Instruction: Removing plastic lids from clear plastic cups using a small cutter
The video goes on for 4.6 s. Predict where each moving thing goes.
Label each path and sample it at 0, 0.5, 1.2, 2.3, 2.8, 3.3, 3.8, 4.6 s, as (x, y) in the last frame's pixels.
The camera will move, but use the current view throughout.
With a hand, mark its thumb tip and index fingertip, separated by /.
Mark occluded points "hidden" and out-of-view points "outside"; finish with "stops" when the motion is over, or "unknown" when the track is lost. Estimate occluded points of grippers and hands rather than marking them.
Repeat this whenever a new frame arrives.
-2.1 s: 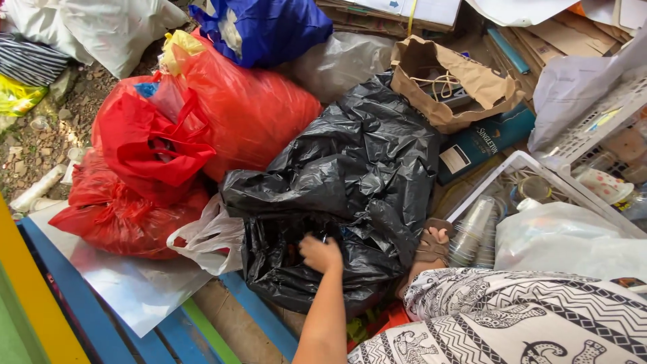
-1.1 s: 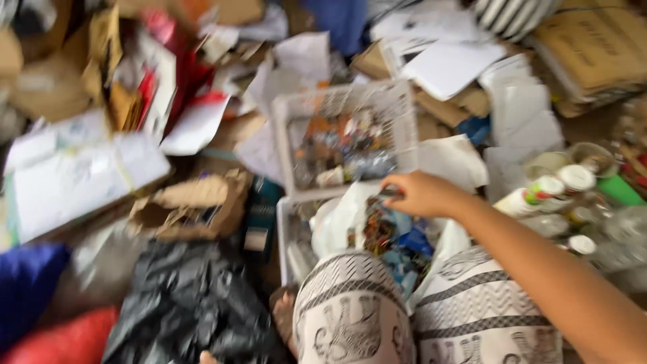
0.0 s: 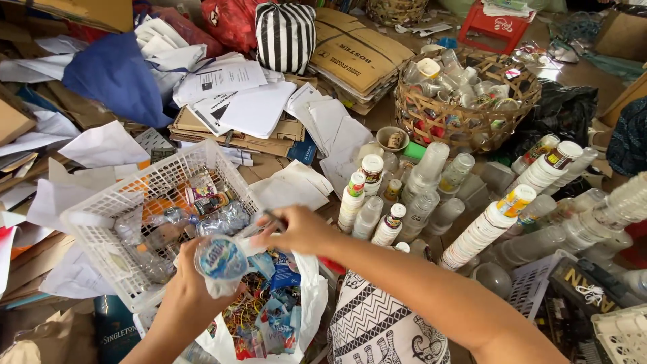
clear plastic Aqua cup with blue lid: (221, 264) (223, 265) (226, 281) (234, 277) (216, 289) (212, 296) (194, 295) (212, 320)
red and black cutter: (278, 222) (263, 235) (239, 255) (254, 260) (264, 255) (269, 226) (269, 236) (226, 273)
left hand: (241, 290)/(205, 237) (237, 298)/(204, 245) (229, 320)/(212, 262) (254, 308)/(222, 251) (231, 320)/(199, 265) (224, 321)/(202, 272) (212, 318)/(185, 278) (213, 355)/(213, 300)
right hand: (255, 243)/(261, 224) (218, 285)/(217, 249) (221, 290)/(235, 259) (239, 310)/(224, 254) (245, 281)/(230, 262) (249, 232)/(247, 231) (253, 248)/(249, 241) (233, 274)/(224, 267)

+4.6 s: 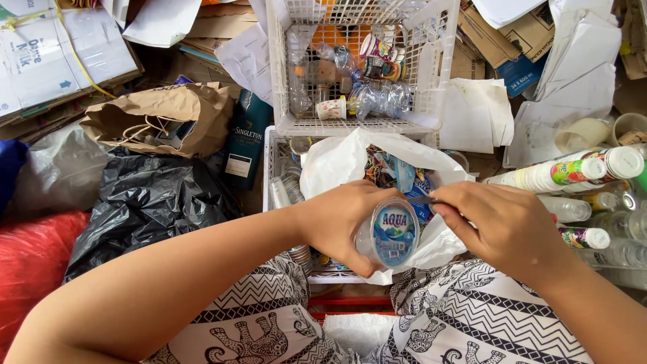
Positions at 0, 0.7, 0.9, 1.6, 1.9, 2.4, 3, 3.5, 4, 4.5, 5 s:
clear plastic Aqua cup with blue lid: (389, 234) (387, 245) (388, 245) (389, 249) (387, 245) (383, 234) (388, 224) (387, 219) (392, 213) (391, 208) (393, 198)
red and black cutter: (437, 202) (431, 216) (429, 217) (426, 219) (425, 217) (425, 214) (426, 208) (428, 210) (434, 207) (436, 206) (440, 204)
left hand: (373, 267)/(401, 214) (371, 280)/(388, 237) (371, 279)/(387, 238) (371, 282)/(385, 247) (370, 278)/(382, 243) (368, 267)/(384, 227) (372, 257)/(389, 216) (372, 253)/(394, 199) (382, 247)/(393, 191) (377, 240)/(395, 182) (382, 231)/(400, 169)
right hand: (442, 208)/(443, 196) (432, 218)/(430, 206) (431, 219)/(428, 207) (429, 218)/(426, 209) (427, 216)/(426, 206) (429, 214)/(434, 201) (429, 209)/(433, 196) (426, 214)/(433, 203) (430, 213)/(441, 204) (434, 212)/(444, 202) (435, 209)/(443, 199)

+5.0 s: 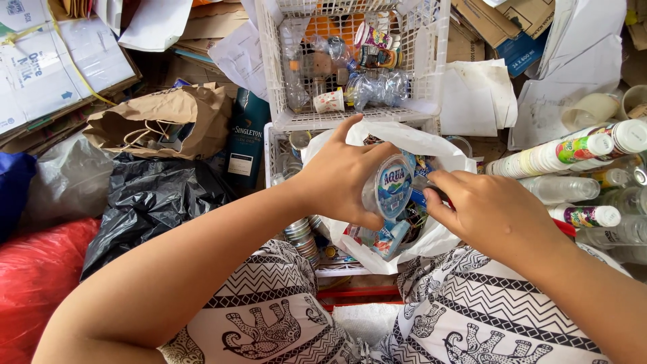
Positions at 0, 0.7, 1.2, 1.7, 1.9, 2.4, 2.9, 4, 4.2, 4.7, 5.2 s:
clear plastic Aqua cup with blue lid: (388, 187) (392, 181) (388, 178) (395, 184) (385, 177) (384, 168) (387, 163) (382, 145) (381, 141) (382, 143) (389, 152)
red and black cutter: (437, 191) (437, 189) (440, 190) (437, 192) (438, 193) (436, 187) (437, 185) (434, 175) (433, 175) (441, 177) (454, 184)
left hand: (379, 221)/(394, 158) (383, 214)/(396, 149) (389, 211)/(390, 147) (393, 215)/(397, 150) (388, 207)/(388, 141) (389, 196)/(386, 138) (396, 187)/(386, 128) (395, 173)/(376, 103) (391, 172)/(375, 103) (401, 176)/(376, 110) (394, 192)/(395, 113)
right hand: (432, 197)/(440, 186) (428, 192)/(437, 180) (430, 196)/(433, 184) (427, 199)/(427, 187) (427, 199)/(428, 185) (426, 196)/(427, 185) (424, 192)/(427, 191) (418, 183)/(420, 190) (418, 180)/(417, 191) (429, 190)/(426, 171) (442, 198)/(434, 174)

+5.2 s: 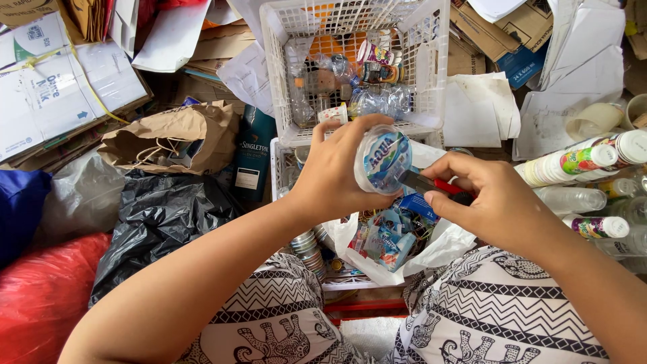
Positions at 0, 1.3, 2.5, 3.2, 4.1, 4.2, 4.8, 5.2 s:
clear plastic Aqua cup with blue lid: (382, 161) (382, 176) (386, 174) (393, 173) (387, 178) (389, 181) (382, 175) (392, 180)
left hand: (388, 200)/(386, 124) (385, 216)/(380, 149) (397, 198)/(381, 139) (399, 205)/(381, 130) (394, 201)/(378, 143) (391, 204)/(379, 145) (386, 201)/(372, 139) (398, 200)/(383, 144)

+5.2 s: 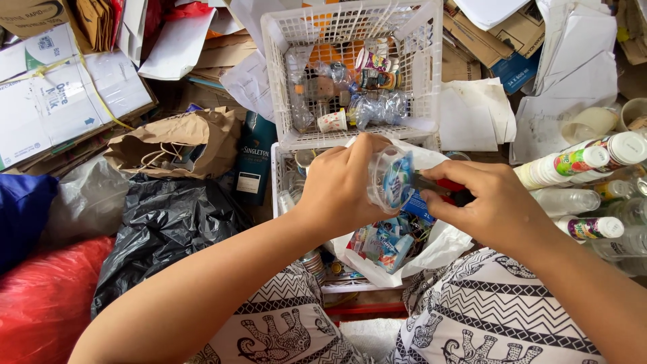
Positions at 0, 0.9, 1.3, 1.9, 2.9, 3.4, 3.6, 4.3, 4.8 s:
clear plastic Aqua cup with blue lid: (389, 179) (380, 172) (383, 172) (386, 165) (390, 178) (405, 176) (415, 182) (419, 171) (420, 168)
red and black cutter: (449, 189) (448, 190) (448, 189) (450, 186) (456, 189) (475, 196) (486, 202) (498, 197) (497, 191)
left hand: (396, 199)/(380, 144) (390, 192)/(370, 136) (397, 186)/(370, 139) (399, 191)/(377, 133) (395, 208)/(394, 146) (409, 210)/(403, 153) (417, 216)/(422, 150) (427, 207)/(431, 132) (431, 203)/(429, 133)
right hand: (432, 201)/(427, 178) (429, 200)/(429, 178) (429, 200)/(429, 176) (433, 197)/(432, 177) (441, 202)/(440, 185) (468, 206)/(468, 193) (476, 211)/(479, 201) (485, 203)/(490, 197) (482, 199)/(489, 192)

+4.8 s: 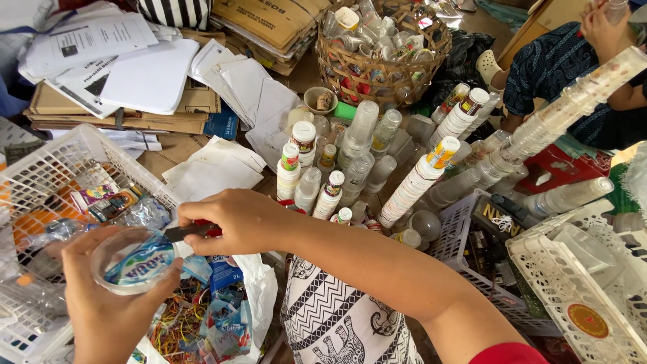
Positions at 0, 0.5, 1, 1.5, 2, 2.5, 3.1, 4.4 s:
clear plastic Aqua cup with blue lid: (133, 261) (116, 260) (130, 264) (132, 264) (129, 264) (127, 263) (86, 260) (31, 261)
red and black cutter: (199, 230) (197, 233) (196, 231) (196, 231) (194, 232) (193, 232) (140, 252) (104, 244)
left hand: (175, 273)/(110, 234) (160, 268)/(87, 235) (170, 274)/(100, 234) (171, 274)/(104, 235) (170, 274)/(102, 233) (169, 273)/(101, 236) (133, 271)/(59, 235) (79, 267)/(7, 238)
right hand: (193, 244)/(196, 234) (190, 246)/(193, 237) (190, 243)/(193, 233) (190, 243)/(192, 234) (189, 244)/(191, 234) (187, 245)/(191, 236) (134, 267)/(139, 254) (94, 262)/(98, 246)

